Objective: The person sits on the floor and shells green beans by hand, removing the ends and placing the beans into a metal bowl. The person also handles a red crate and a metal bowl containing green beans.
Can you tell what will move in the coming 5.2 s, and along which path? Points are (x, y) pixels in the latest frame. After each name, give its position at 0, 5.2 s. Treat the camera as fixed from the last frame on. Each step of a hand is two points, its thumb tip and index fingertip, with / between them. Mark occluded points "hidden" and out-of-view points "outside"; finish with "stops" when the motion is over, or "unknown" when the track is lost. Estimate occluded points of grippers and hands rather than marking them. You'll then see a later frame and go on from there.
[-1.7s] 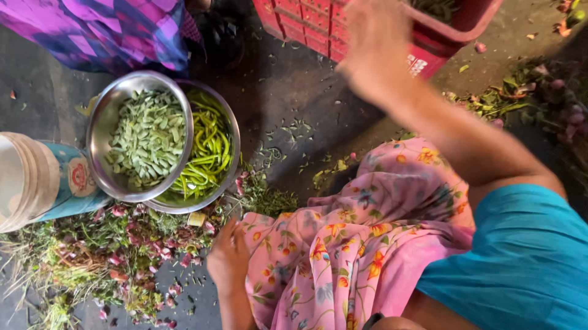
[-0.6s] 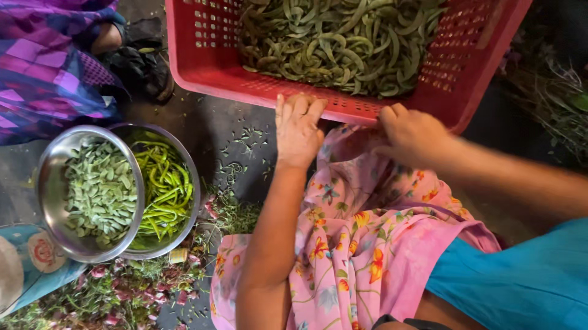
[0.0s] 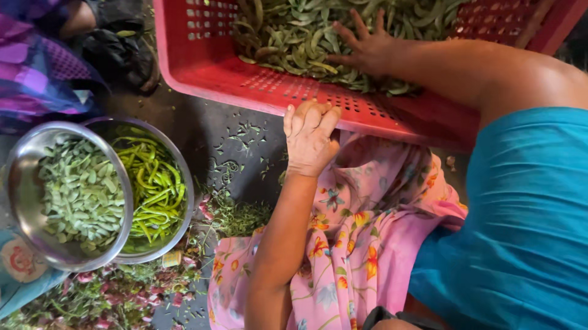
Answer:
red plastic crate: (358, 60) (366, 38)
left hand: (326, 131)/(337, 110) (338, 101)/(353, 82)

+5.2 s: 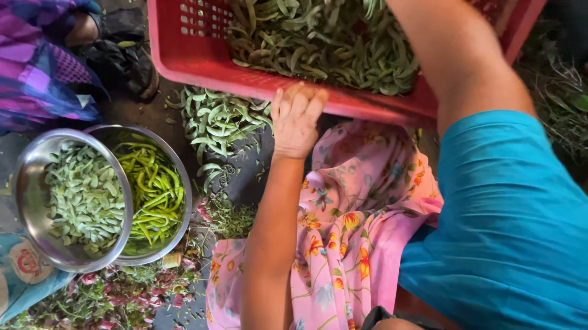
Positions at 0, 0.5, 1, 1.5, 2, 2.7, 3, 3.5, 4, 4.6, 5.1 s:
red plastic crate: (340, 50) (305, 150) (246, 252) stops
handful of flat green beans: hidden hidden (256, 90) (230, 147) stops
flat green bean pod: hidden hidden hidden hidden hidden hidden hidden hidden (272, 148) (266, 180) (271, 183)
left hand: (312, 107)/(324, 89) (319, 72)/(332, 31) (293, 211)/(289, 208) (297, 212)/(293, 199) (288, 195)/(285, 200) (253, 188)/(251, 181) (239, 194)/(240, 187) (272, 187)/(270, 179) (250, 185)/(254, 184) (267, 188)/(263, 182) (273, 185)/(273, 179)

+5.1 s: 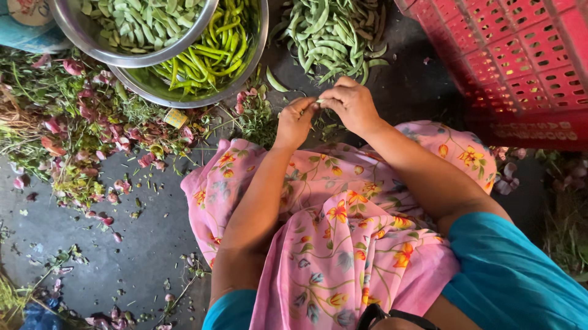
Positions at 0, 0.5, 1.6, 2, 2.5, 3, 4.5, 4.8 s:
flat green bean pod: (318, 102) (318, 95) (328, 88) (355, 81) hidden hidden hidden hidden
flat green bean pod: hidden hidden hidden hidden hidden (316, 99) (314, 104) (331, 92)
left hand: (314, 107)/(317, 102) (311, 99)/(318, 97) (308, 96)/(311, 93) (287, 87)/(300, 84) (303, 94)/(299, 78) (314, 105)/(313, 96) (307, 109)/(308, 102) (305, 99)/(311, 94)
right hand: (323, 104)/(324, 98) (349, 66)/(350, 65) (324, 96)/(323, 92) (349, 71)/(349, 69) (325, 107)/(325, 105) (324, 95)/(324, 93) (327, 106)/(323, 103) (332, 81)/(332, 81)

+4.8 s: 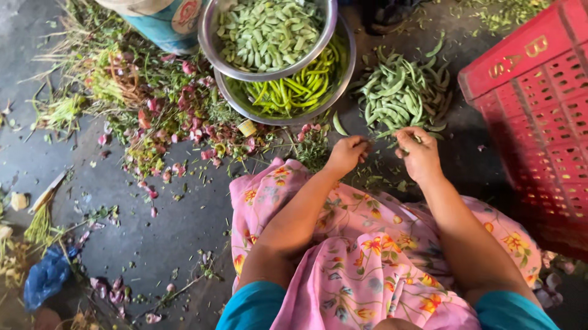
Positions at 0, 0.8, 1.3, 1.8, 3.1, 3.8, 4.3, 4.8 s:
flat green bean pod: (395, 144) (379, 139) hidden hidden hidden hidden hidden hidden
curved green bean pod: (339, 125) (339, 125) (339, 125) hidden (376, 141) (377, 142) (382, 139) (362, 130)
left hand: (367, 144)/(373, 141) (368, 132)/(370, 132) (338, 143)/(327, 136) (364, 154)/(372, 150) (369, 150)/(366, 134) (372, 146)/(378, 143) (375, 140)/(379, 142) (359, 134)/(364, 128)
right hand: (399, 135)/(398, 135) (385, 138)/(388, 140) (343, 133)/(353, 133) (392, 165)/(398, 159) (389, 140)/(388, 139) (389, 142)/(391, 143) (396, 139)/(398, 137) (366, 175)/(372, 169)

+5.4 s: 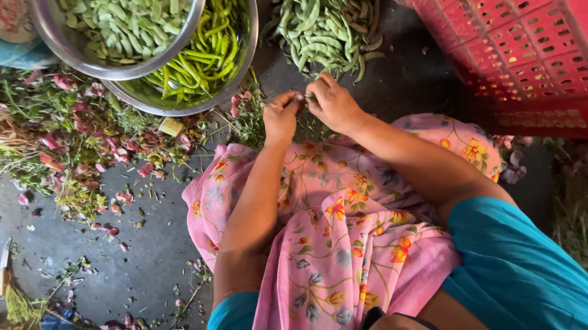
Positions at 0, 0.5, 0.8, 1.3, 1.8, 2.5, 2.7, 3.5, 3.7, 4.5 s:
flat green bean pod: hidden hidden hidden (314, 95) (314, 91) (350, 84) (346, 85) (308, 98) (308, 99) hidden
left hand: (299, 97)/(301, 94) (287, 107)/(286, 108) (289, 100)/(287, 91) (305, 97)/(311, 90) (305, 99)/(304, 88) (297, 90)/(304, 88) (298, 95)/(304, 88) (303, 101)/(300, 99) (305, 103)/(303, 97) (301, 99)/(294, 89)
right hand: (310, 101)/(312, 93) (337, 47)/(333, 43) (326, 79)/(324, 77) (321, 102)/(326, 101) (318, 86)/(317, 87) (339, 69)/(338, 73) (338, 73)/(336, 74) (323, 100)/(319, 88) (319, 104)/(311, 95) (338, 71)/(335, 66)

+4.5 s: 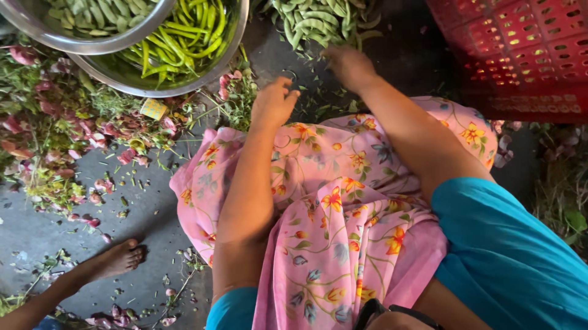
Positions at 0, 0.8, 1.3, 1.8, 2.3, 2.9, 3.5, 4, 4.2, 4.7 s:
flat green bean pod: hidden (311, 89) (336, 65) (296, 88) hidden hidden hidden hidden hidden hidden
flat green bean pod: hidden hidden hidden hidden hidden (297, 83) (333, 90) (303, 89) (302, 92) (324, 82)
left hand: (297, 93)/(289, 82) (305, 94)/(306, 89) (285, 88)/(289, 80) (290, 94)/(293, 90) (291, 92)/(288, 88) (289, 91)/(292, 84) (279, 74)/(282, 64) (298, 96)/(295, 93) (300, 98)/(296, 96) (286, 85)/(292, 69)
right hand: (334, 64)/(331, 58) (327, 116)/(323, 95) (321, 61)/(323, 66) (309, 91)/(305, 86) (355, 34)/(356, 36) (308, 86)/(308, 81) (319, 67)/(321, 68) (315, 94)/(311, 83) (312, 100)/(310, 93) (315, 62)/(316, 66)

